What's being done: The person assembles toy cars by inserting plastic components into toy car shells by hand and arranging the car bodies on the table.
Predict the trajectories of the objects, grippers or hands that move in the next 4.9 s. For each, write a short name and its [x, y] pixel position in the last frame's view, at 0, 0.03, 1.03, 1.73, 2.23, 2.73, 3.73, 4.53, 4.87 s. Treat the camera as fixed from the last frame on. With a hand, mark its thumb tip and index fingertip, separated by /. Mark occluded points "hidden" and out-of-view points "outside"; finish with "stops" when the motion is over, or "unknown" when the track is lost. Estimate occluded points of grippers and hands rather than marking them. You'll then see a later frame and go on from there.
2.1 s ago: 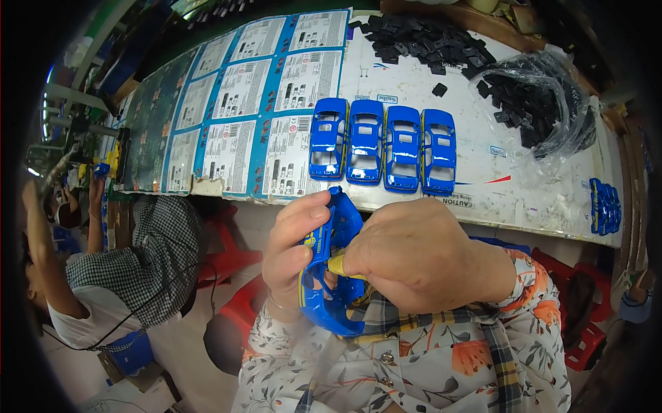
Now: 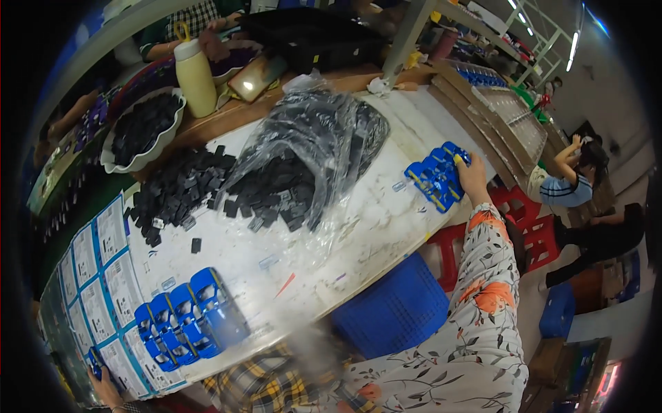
blue toy car shell: [95, 363] [93, 369] hidden [101, 378] [101, 378] [101, 378] [101, 378] hidden hidden
blue toy car shell: [154, 338] [154, 338] [154, 338] [154, 338] [154, 338] [133, 343] outside outside outside
group of four blue toy car shells: [439, 178] [433, 177] [380, 214] [291, 274] [251, 288] [239, 296] stops
small black plastic insert: [197, 246] [197, 246] [197, 246] [197, 246] [197, 246] [197, 243] [209, 388] hidden hidden
left hand: [100, 369]/[88, 366] [98, 373]/[86, 368] [342, 326]/[367, 294] [258, 350]/[255, 324] [203, 352]/[195, 335] [145, 357]/[126, 343] outside/[169, 393] outside outside
right hand: [453, 157]/[464, 150] [453, 157]/[464, 151] [402, 189]/[418, 186] [326, 248]/[343, 238] [290, 260]/[300, 247] [208, 237]/[201, 236] [218, 379]/[208, 374] outside outside

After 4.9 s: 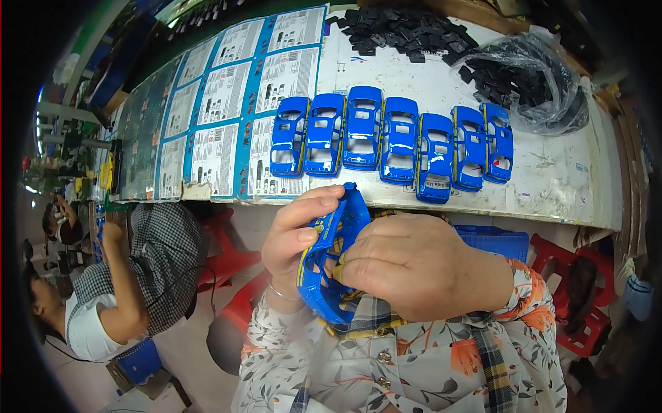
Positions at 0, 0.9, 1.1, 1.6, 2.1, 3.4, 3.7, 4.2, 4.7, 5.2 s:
blue toy car shell: [331, 258] [371, 207] [361, 211] [363, 208] [374, 206] [374, 206] [372, 209] [364, 228] [357, 219] [222, 151]
small black plastic insert: hidden hidden hidden [519, 95] [425, 168] hidden hidden hidden hidden hidden
left hand: [339, 265]/[311, 233] [383, 244]/[363, 173] [366, 235]/[356, 171] [367, 238]/[357, 179] [351, 234]/[361, 170] [348, 207]/[378, 184] [360, 223]/[376, 181] [379, 282]/[353, 187] [373, 276]/[354, 182] [230, 162]/[208, 130]
right hand: [367, 285]/[369, 278] [428, 174]/[428, 164] [514, 92]/[508, 83] [524, 90]/[522, 85] [441, 169]/[429, 161] [379, 189]/[373, 183] [375, 190]/[377, 187] [375, 221]/[376, 202] [365, 207]/[373, 193] [419, 73]/[407, 62]

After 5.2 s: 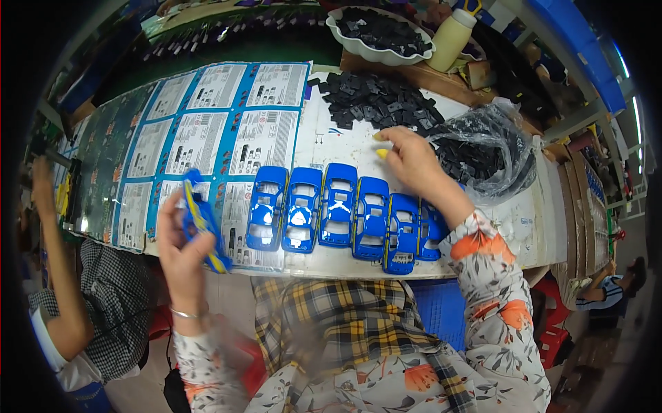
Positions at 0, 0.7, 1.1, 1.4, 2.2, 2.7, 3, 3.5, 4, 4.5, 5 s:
blue toy car shell: [204, 222] [152, 210] [152, 210] [152, 210] hidden hidden hidden hidden hidden hidden hidden
blue toy car shell: [267, 208] [268, 200] [239, 217] [275, 281] [310, 330] [280, 307] [280, 301] [301, 310] [343, 283] [333, 282] [310, 289]
small black plastic insert: hidden [403, 164] [387, 235] [350, 275] hidden hidden hidden hidden hidden hidden hidden
left hand: [210, 233]/[183, 189] [274, 227]/[260, 188] [251, 240]/[232, 203] [308, 330]/[249, 227] [321, 335]/[308, 317] [270, 304]/[267, 271] [274, 310]/[260, 258] [333, 335]/[303, 273] [359, 328]/[330, 257] [342, 320]/[319, 256] [324, 322]/[306, 260]
right hand: [390, 152]/[380, 140] [412, 163]/[405, 153] [393, 238]/[390, 225] [361, 270]/[359, 256] [337, 324]/[335, 324] [320, 341]/[323, 336] [334, 347]/[333, 340] [333, 347]/[339, 336] [349, 309]/[343, 294] [354, 307]/[350, 295] [459, 173]/[453, 160]

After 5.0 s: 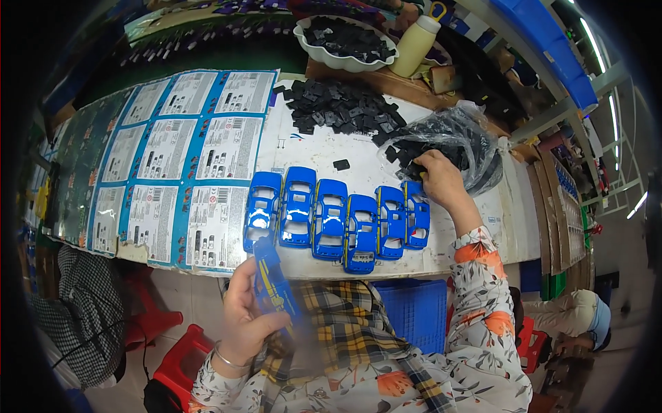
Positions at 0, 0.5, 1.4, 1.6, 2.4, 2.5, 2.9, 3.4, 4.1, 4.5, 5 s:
blue toy car shell: [273, 287] [292, 287] [304, 312] [297, 313] [303, 312] [305, 312] [301, 315] [297, 315] [117, 201] [115, 200] hidden
blue toy car shell: [262, 211] [262, 211] [262, 211] [262, 211] [262, 211] [262, 211] [262, 211] [262, 211] [262, 211] [262, 211] [219, 218]
small black plastic insert: [416, 170] [405, 172] [339, 292] [328, 276] hidden hidden hidden hidden hidden hidden hidden
small black plastic insert: [341, 164] [341, 164] [341, 164] [341, 164] [341, 164] [341, 164] [341, 164] [341, 164] [340, 164] [349, 166] [347, 208]
left hand: [287, 320]/[268, 258] [303, 318]/[275, 255] [302, 333]/[306, 263] [287, 319]/[298, 268] [298, 327]/[290, 268] [306, 335]/[290, 265] [319, 354]/[286, 272] [325, 345]/[294, 268] [121, 202]/[105, 186] [223, 211]/[214, 177] [226, 239]/[210, 202]
right hand: [423, 175]/[417, 162] [415, 175]/[408, 168] [345, 291]/[340, 287] [331, 282]/[326, 273] [301, 287]/[299, 290] [303, 285]/[304, 288] [306, 301]/[300, 281] [316, 292]/[308, 283] [355, 168]/[348, 158] [354, 168]/[347, 158] [350, 214]/[343, 202]

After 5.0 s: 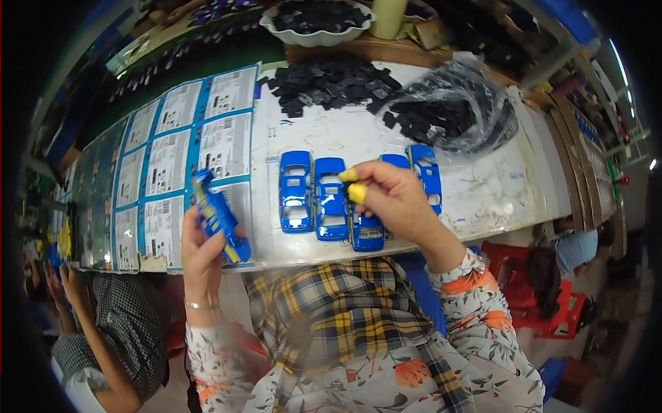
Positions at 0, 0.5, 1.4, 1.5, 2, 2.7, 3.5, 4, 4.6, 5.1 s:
blue toy car shell: [219, 219] [262, 334] [270, 326] [269, 326] [261, 325] [297, 273] [283, 270] [277, 280] [241, 296] [250, 298]
small black plastic insert: [346, 186] [298, 294] hidden hidden hidden hidden hidden hidden hidden hidden
small black plastic insert: hidden hidden hidden hidden hidden hidden hidden [419, 124] [319, 185] hidden
left hand: [227, 239]/[210, 205] [281, 337]/[241, 315] [278, 322]/[258, 316] [276, 320]/[256, 314] [277, 323]/[247, 295] [318, 306]/[277, 245] [294, 298]/[265, 239] [307, 293]/[276, 235] [249, 304]/[249, 248] [238, 304]/[259, 261]
right hand: [351, 191]/[341, 180] [316, 283]/[305, 279] [302, 330]/[306, 331] [299, 339]/[308, 333] [311, 342]/[305, 336] [322, 295]/[319, 278] [405, 133]/[402, 126] [424, 119]/[422, 118] [325, 187]/[321, 178] [258, 275]/[254, 270]

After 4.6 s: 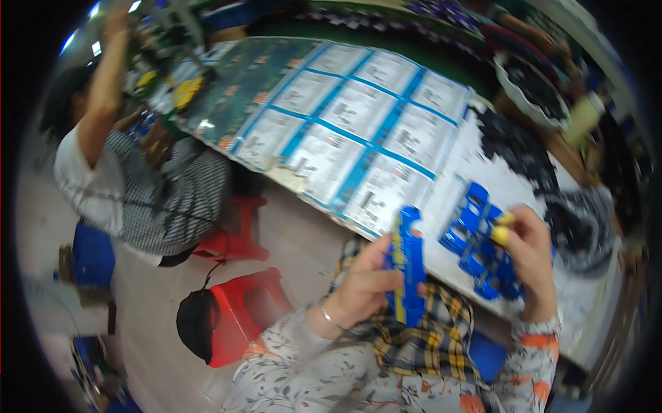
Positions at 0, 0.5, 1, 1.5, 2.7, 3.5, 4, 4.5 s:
blue toy car shell: [407, 266] [418, 274] [423, 278] [421, 289] [317, 124] [329, 138] stops
blue toy car shell: [464, 217] [464, 217] [464, 217] [464, 217] [464, 217] [447, 229] [420, 277] [424, 274]
small black plastic insert: [537, 223] [537, 223] [537, 223] [537, 223] [532, 217] [487, 293] [432, 260] hidden
left hand: [401, 277]/[416, 232] [401, 271]/[420, 249] [409, 295]/[418, 246] [414, 329]/[409, 242] [313, 135]/[308, 106] [439, 234]/[443, 211] [413, 291]/[427, 251] [421, 286]/[432, 252]
right hand: [499, 232]/[499, 223] [417, 259]/[417, 253] [418, 264]/[420, 259] [430, 280]/[435, 257] [536, 224]/[538, 218] [488, 290]/[486, 284] [436, 266]/[435, 262] [435, 259]/[433, 256]

